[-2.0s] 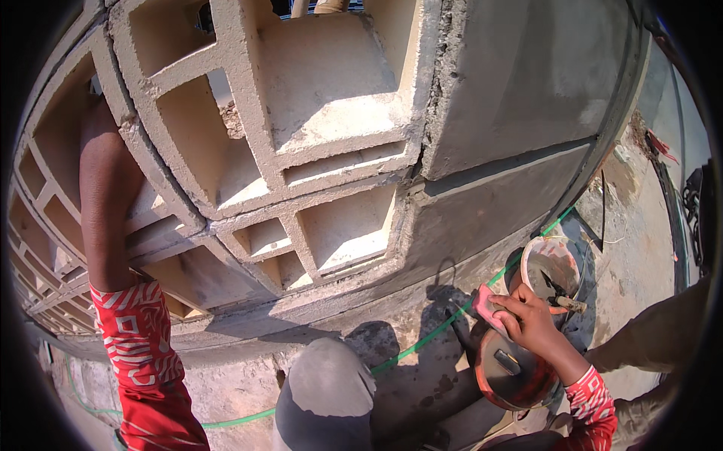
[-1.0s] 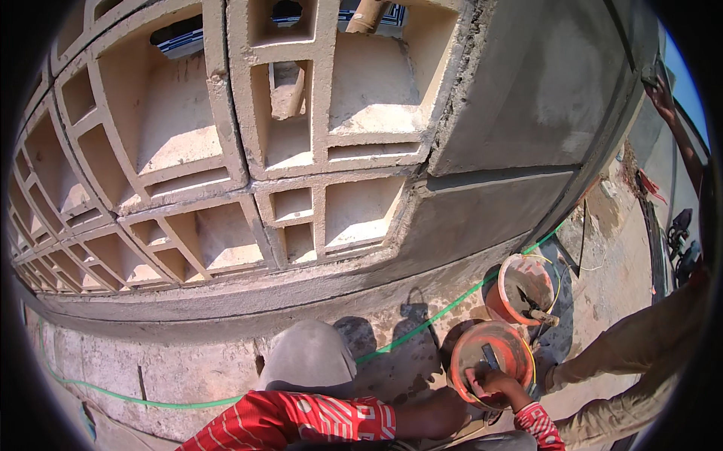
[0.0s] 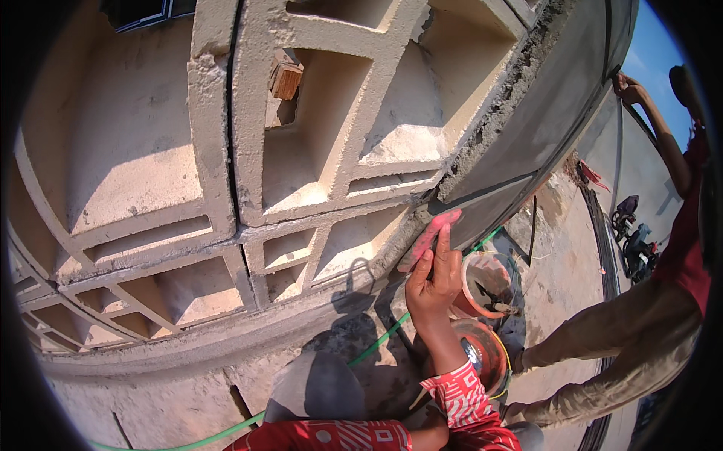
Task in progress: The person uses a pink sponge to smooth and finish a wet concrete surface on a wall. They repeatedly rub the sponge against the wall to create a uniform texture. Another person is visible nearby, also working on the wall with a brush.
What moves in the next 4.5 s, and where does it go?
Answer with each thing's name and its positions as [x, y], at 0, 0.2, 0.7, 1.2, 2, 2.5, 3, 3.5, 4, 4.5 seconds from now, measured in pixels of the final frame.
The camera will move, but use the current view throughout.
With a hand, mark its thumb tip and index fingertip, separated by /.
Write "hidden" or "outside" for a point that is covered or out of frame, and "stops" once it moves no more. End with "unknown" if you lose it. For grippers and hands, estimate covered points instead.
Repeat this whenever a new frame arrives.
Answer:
pink sponge float with handle: [429, 239] [404, 261] [410, 250] [434, 242] [398, 256] [422, 230] [403, 251] [404, 232] [415, 244] [396, 248]
left hand: [435, 434]/[439, 425] [430, 436]/[434, 427] [432, 440]/[437, 430] [431, 440]/[436, 429] [433, 437]/[436, 425] [426, 430]/[425, 418] unknown
right hand: [429, 253]/[442, 225] [407, 267]/[422, 244] [411, 264]/[424, 240] [425, 250]/[443, 230] [395, 270]/[400, 250] [410, 249]/[432, 224] [393, 267]/[413, 240] [394, 257]/[410, 231] [406, 263]/[425, 238] [386, 271]/[397, 247]

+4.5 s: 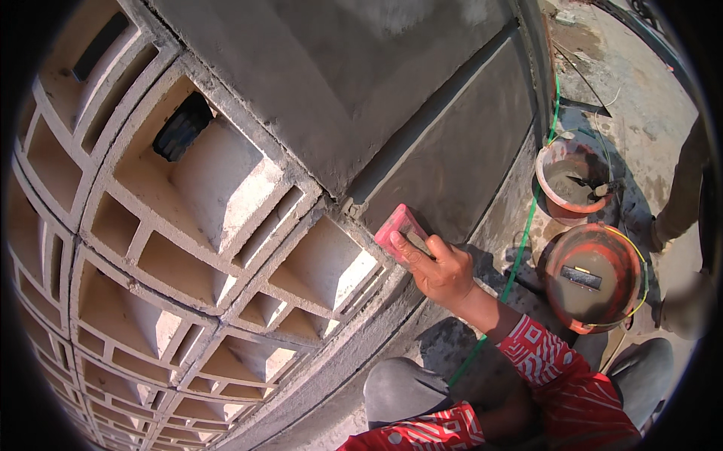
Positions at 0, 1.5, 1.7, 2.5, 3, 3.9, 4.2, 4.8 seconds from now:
pink sponge float with handle: [402, 233] [446, 229] [417, 247] [434, 205] [441, 267] [438, 220] [426, 234] [409, 262]
right hand: [416, 256]/[393, 236] [448, 241]/[444, 216] [430, 254]/[421, 233] [453, 215]/[442, 195] [457, 272]/[444, 264] [441, 236]/[450, 209] [427, 254]/[434, 223] [411, 287]/[414, 256]

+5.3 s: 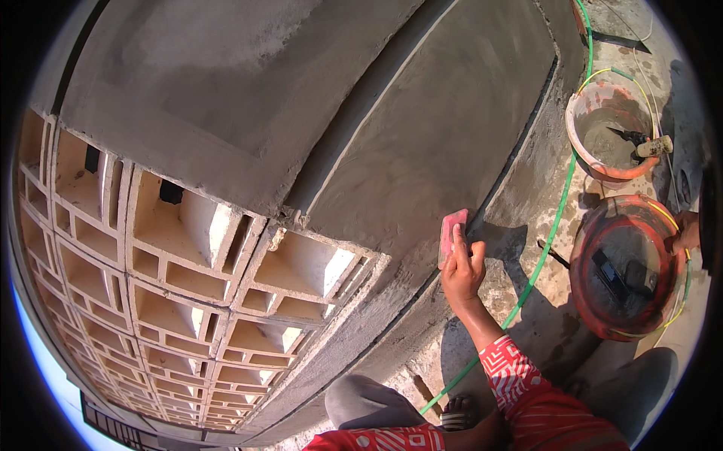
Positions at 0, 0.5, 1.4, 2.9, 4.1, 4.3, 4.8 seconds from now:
pink sponge float with handle: [453, 237] [377, 272] [423, 216] [447, 148] [420, 144] [367, 197] [389, 166]
left hand: [510, 432]/[525, 417] [506, 442]/[522, 426] [507, 450]/[525, 435] [500, 430]/[518, 414] [495, 422]/[513, 404] stops
right hand: [456, 251]/[459, 227] [389, 287]/[378, 270] [436, 223]/[429, 206] [460, 161]/[454, 135] [436, 162]/[424, 132] [391, 214]/[368, 194] [410, 183]/[391, 155]

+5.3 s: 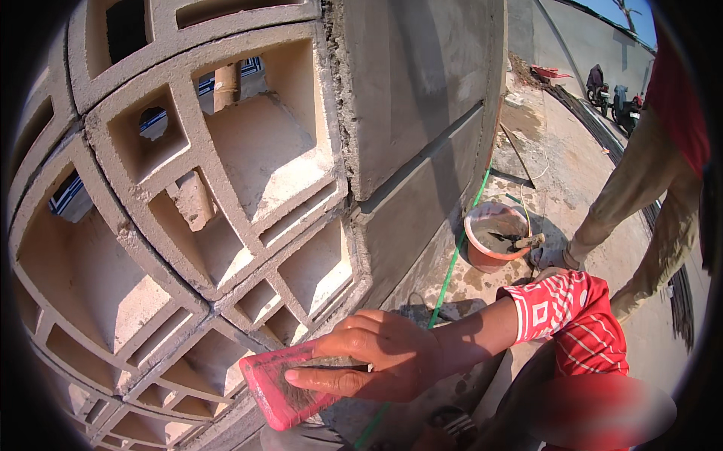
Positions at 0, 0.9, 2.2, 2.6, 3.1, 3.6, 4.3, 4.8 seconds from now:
pink sponge float with handle: [291, 381] [545, 319] [377, 294] [374, 258] [377, 282] [374, 272] stops
left hand: [449, 435]/[457, 416] [434, 439]/[434, 422] [404, 430]/[398, 416] [405, 426]/[401, 417] [396, 428]/[401, 416] stops
right hand: [337, 380]/[294, 372] [547, 312]/[558, 313] [381, 309]/[377, 286] [381, 282]/[370, 261] [382, 296]/[369, 278] [379, 290]/[370, 271] [377, 289]/[365, 273] [381, 292]/[367, 279]

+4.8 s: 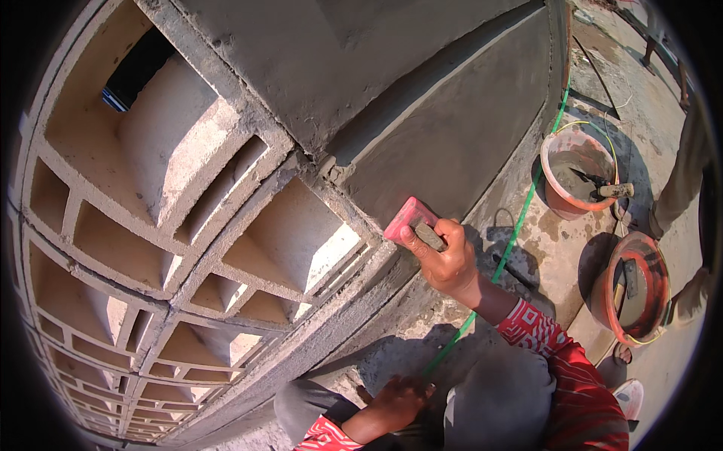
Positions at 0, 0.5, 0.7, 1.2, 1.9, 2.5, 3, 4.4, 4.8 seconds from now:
pink sponge float with handle: [412, 223] [422, 241] [402, 224] [420, 235] [420, 238] [409, 227] [410, 213] [586, 190] [558, 182]
left hand: [424, 403]/[431, 388] [424, 402]/[433, 387] [422, 401]/[432, 387] [424, 400]/[434, 386] [424, 401]/[430, 385] [424, 401]/[431, 383] [426, 402]/[433, 384] [423, 400]/[425, 378] [416, 389]/[414, 368]
right hand: [429, 248]/[404, 235] [425, 254]/[403, 243] [416, 249]/[392, 235] [424, 252]/[400, 238] [420, 254]/[400, 240] [422, 246]/[398, 230] [422, 246]/[402, 225] [582, 187]/[581, 188] [554, 177]/[554, 176]

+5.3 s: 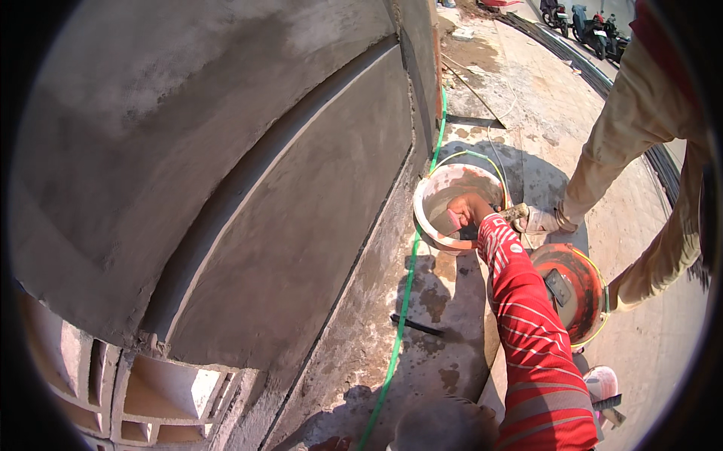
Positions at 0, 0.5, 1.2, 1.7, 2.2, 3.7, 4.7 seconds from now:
pink sponge float with handle: [456, 216] [431, 192] [285, 342] [283, 354] [295, 369] [278, 355] [277, 333]
left hand: outside/[349, 441] outside/[346, 440] outside/[370, 447] outside/[374, 449] outside/[372, 449] outside/[372, 448] outside
right hand: [436, 224]/[441, 225] [448, 188]/[440, 192] [307, 358]/[282, 352] [311, 368]/[279, 363] [313, 368]/[288, 365] [311, 369]/[273, 364] [304, 360]/[280, 347]

